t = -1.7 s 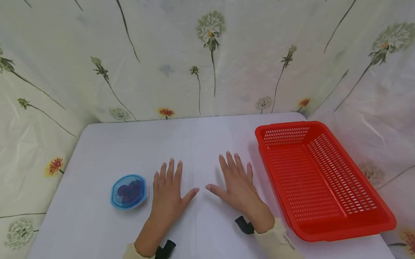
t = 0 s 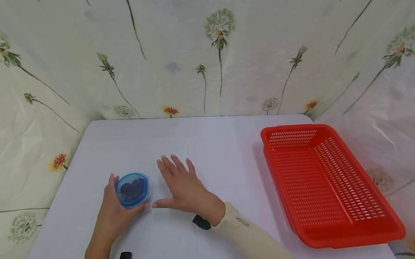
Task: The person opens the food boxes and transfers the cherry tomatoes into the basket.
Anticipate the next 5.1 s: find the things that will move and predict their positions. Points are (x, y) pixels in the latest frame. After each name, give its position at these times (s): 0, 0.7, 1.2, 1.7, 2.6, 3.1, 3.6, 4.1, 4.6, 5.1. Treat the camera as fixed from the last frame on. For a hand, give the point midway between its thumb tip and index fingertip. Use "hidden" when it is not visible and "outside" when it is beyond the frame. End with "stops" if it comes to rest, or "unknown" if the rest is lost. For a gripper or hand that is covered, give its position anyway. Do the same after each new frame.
blue plastic lid: (132, 189) (130, 192) (131, 191) (136, 189) (157, 176) (185, 166) (199, 164) (203, 164) stops

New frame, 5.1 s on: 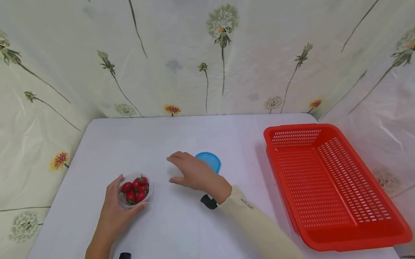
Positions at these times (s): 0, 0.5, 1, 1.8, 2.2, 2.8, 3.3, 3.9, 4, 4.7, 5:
red cherry tomato: (127, 188) (127, 188) (127, 188) (128, 189) (133, 186) (153, 172) (175, 166) (226, 155) (234, 155) (283, 146) (287, 146)
right hand: (178, 169) (142, 186) (139, 189) (139, 188) (144, 184) (164, 173) (184, 168) (232, 158) (239, 157) (287, 146) (290, 148)

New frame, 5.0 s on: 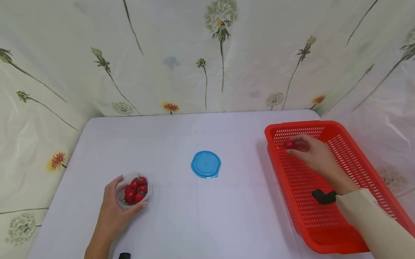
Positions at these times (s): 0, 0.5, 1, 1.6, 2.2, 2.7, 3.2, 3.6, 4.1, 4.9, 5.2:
red cherry tomato: (289, 145) (285, 153) stops
right hand: (292, 146) (289, 153) (289, 154) (291, 143) (233, 149) (168, 178) (140, 186) (138, 189) (136, 192) (138, 191) (141, 186)

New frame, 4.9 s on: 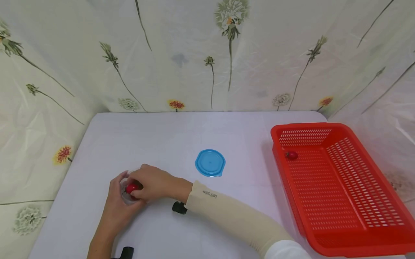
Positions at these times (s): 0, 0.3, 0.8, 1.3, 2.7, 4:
red cherry tomato: (132, 189) (136, 184) (150, 176) (170, 174) (273, 147) (296, 157)
right hand: (143, 187) (146, 182) (158, 176) (178, 175) (276, 149) (298, 159)

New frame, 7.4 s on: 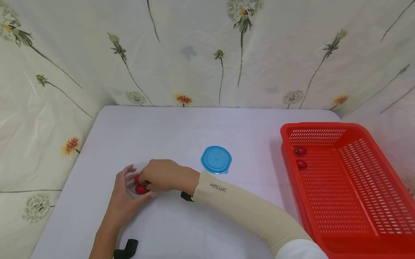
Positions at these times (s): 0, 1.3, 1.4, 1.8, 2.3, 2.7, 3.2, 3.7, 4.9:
red cherry tomato: hidden (145, 178) (147, 175) (159, 175) (192, 171) (220, 166) (264, 158) (312, 156) (304, 173)
right hand: (158, 186) (150, 180) (152, 179) (169, 176) (201, 172) (227, 168) (268, 161) (313, 158) (306, 173)

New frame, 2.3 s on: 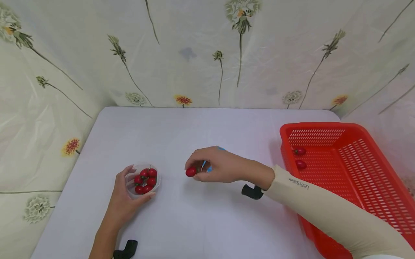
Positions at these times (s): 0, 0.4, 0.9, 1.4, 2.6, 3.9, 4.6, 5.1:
red cherry tomato: (191, 171) (219, 166) (263, 158) (311, 156) (304, 173) hidden (303, 174) (303, 174)
right hand: (200, 173) (226, 169) (267, 161) (312, 158) (305, 173) (248, 154) (183, 179) (158, 180)

